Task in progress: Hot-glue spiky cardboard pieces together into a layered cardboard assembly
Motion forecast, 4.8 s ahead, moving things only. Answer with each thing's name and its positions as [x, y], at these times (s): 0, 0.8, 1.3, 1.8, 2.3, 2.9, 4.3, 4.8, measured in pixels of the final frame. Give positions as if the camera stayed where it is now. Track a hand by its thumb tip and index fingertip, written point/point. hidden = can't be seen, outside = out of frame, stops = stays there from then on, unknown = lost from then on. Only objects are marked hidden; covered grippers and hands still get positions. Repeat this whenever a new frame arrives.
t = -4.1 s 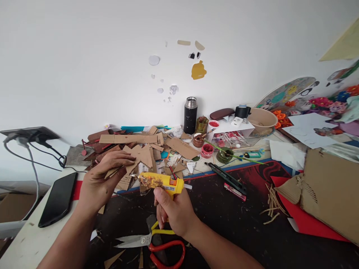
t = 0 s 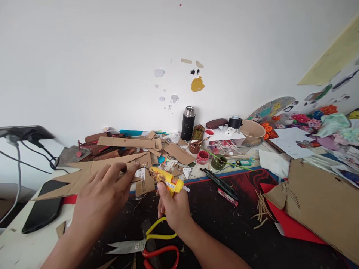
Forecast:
yellow hot glue gun: [168, 181] [168, 181] [167, 181] [166, 181] [139, 209] [125, 236] [122, 242] [122, 242]
spiky layered cardboard assembly: [90, 172] [90, 172] [89, 172] [91, 174] [85, 164] [103, 161] [134, 190] [132, 192]
left hand: [125, 174]/[136, 165] [125, 174]/[134, 163] [125, 174]/[134, 164] [119, 172]/[132, 160] [92, 161]/[93, 145] [104, 162]/[112, 161] [124, 170]/[123, 167] [121, 170]/[120, 172]
right hand: [159, 181]/[159, 198] [156, 181]/[158, 197] [158, 181]/[156, 195] [158, 183]/[155, 196] [127, 221]/[140, 218] [120, 260]/[132, 228] [146, 195]/[156, 204] [144, 197]/[157, 206]

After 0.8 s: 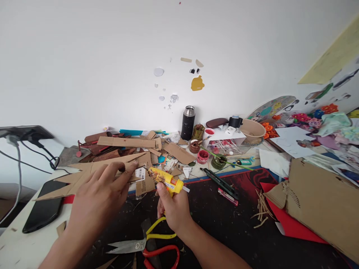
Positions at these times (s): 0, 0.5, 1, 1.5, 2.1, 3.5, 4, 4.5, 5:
yellow hot glue gun: [168, 181] [167, 181] [166, 181] [138, 210] [122, 237] [123, 242] stops
spiky layered cardboard assembly: [90, 172] [88, 172] [91, 173] [84, 163] [103, 161] [134, 190] [131, 192] [130, 195] [131, 195]
left hand: [125, 174]/[134, 163] [125, 174]/[134, 164] [119, 172]/[132, 160] [92, 160]/[92, 145] [104, 162]/[112, 161] [124, 170]/[122, 167] [121, 170]/[120, 172] [117, 169]/[116, 172] [92, 160]/[92, 168]
right hand: [156, 181]/[158, 196] [157, 181]/[156, 194] [158, 182]/[155, 195] [128, 221]/[140, 218] [120, 260]/[133, 228] [146, 195]/[156, 204] [144, 197]/[157, 206] [141, 198]/[157, 207] [141, 199]/[156, 207]

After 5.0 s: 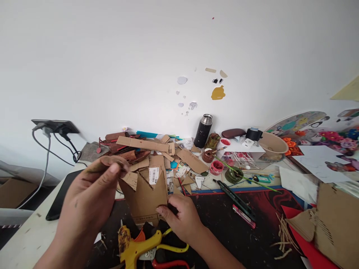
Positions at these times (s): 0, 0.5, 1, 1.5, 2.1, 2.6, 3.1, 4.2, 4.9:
spiky layered cardboard assembly: [146, 200] [149, 198] [158, 198] [173, 202] [170, 204] [158, 213] [158, 212] [165, 193] [160, 195]
left hand: [122, 163]/[119, 170] [78, 152]/[70, 158] [90, 156]/[83, 162] [115, 150]/[105, 174] [145, 165]/[145, 167] [141, 160]/[140, 176] [119, 151]/[119, 158] [154, 174]/[145, 180] [138, 170]/[147, 166]
right hand: [156, 205]/[169, 216] [157, 203]/[168, 213] [172, 190]/[172, 205] [179, 183]/[168, 190] [173, 190]/[165, 198] [167, 194]/[159, 208] [168, 193]/[159, 205] [179, 181]/[168, 192] [172, 186]/[177, 204]

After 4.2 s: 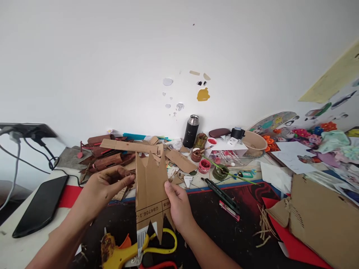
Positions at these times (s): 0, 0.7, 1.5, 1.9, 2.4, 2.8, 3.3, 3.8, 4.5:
spiky layered cardboard assembly: [151, 194] [145, 197] [138, 206] [149, 192] [162, 182] [161, 183] [151, 191] [117, 161] [135, 163]
left hand: [140, 176]/[130, 183] [122, 173]/[131, 168] [119, 176]/[132, 174] [85, 153]/[72, 163] [126, 172]/[122, 181] unknown
right hand: [166, 181]/[156, 193] [159, 187]/[165, 205] [150, 199]/[157, 216] [163, 183]/[163, 200] [174, 174]/[164, 181] [172, 175]/[163, 184] [165, 183]/[164, 200] [155, 189]/[153, 198] [162, 182]/[159, 198]

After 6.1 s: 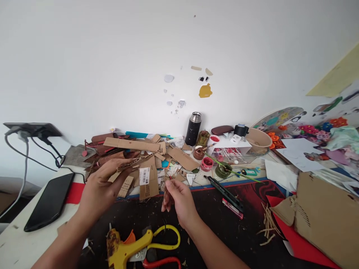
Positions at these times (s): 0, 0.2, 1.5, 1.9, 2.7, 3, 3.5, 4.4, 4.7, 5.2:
spiky layered cardboard assembly: [125, 164] [136, 175] [153, 213] [152, 213] [152, 213] [150, 213] [149, 212] [146, 208] [143, 203] [132, 204]
left hand: [129, 169]/[133, 164] [128, 174]/[129, 163] [131, 166]/[138, 167] [131, 168]/[134, 172] [130, 166]/[128, 174] [131, 165]/[128, 175] [128, 166]/[121, 181] [99, 151]/[91, 166] [110, 154]/[110, 165] [116, 160]/[108, 159]
right hand: [166, 179]/[165, 192] [174, 174]/[170, 185] [159, 195]/[151, 209] [158, 196]/[151, 211] [157, 195]/[147, 213] [156, 195]/[147, 213] [156, 196]/[147, 216] [157, 193]/[151, 209] [153, 195]/[159, 210] [147, 202]/[155, 216]

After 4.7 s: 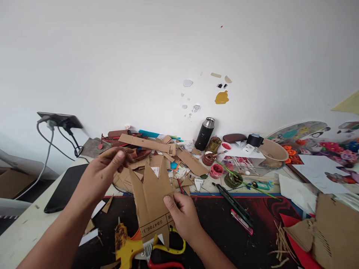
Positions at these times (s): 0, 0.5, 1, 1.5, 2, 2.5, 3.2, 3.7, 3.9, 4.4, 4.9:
spiky layered cardboard assembly: [153, 202] [142, 201] [151, 199] [146, 201] [142, 204] [141, 204] [149, 199] [160, 189] [158, 188] [162, 191] [163, 189]
left hand: [130, 151]/[127, 161] [134, 157]/[126, 155] [69, 161]/[68, 170] [90, 173]/[72, 172] [93, 174]/[77, 168] [56, 178]/[57, 188] [112, 161]/[111, 162] [153, 158]/[149, 164] [155, 158]/[147, 165] [142, 149]/[136, 157] [153, 159]/[143, 171]
right hand: [164, 195]/[167, 212] [157, 202]/[163, 217] [164, 196]/[172, 213] [161, 199]/[169, 216] [156, 204]/[163, 218] [157, 205]/[163, 220] [163, 197]/[170, 214] [171, 190]/[171, 206] [170, 191]/[166, 205] [171, 190]/[164, 196] [172, 189]/[165, 197]

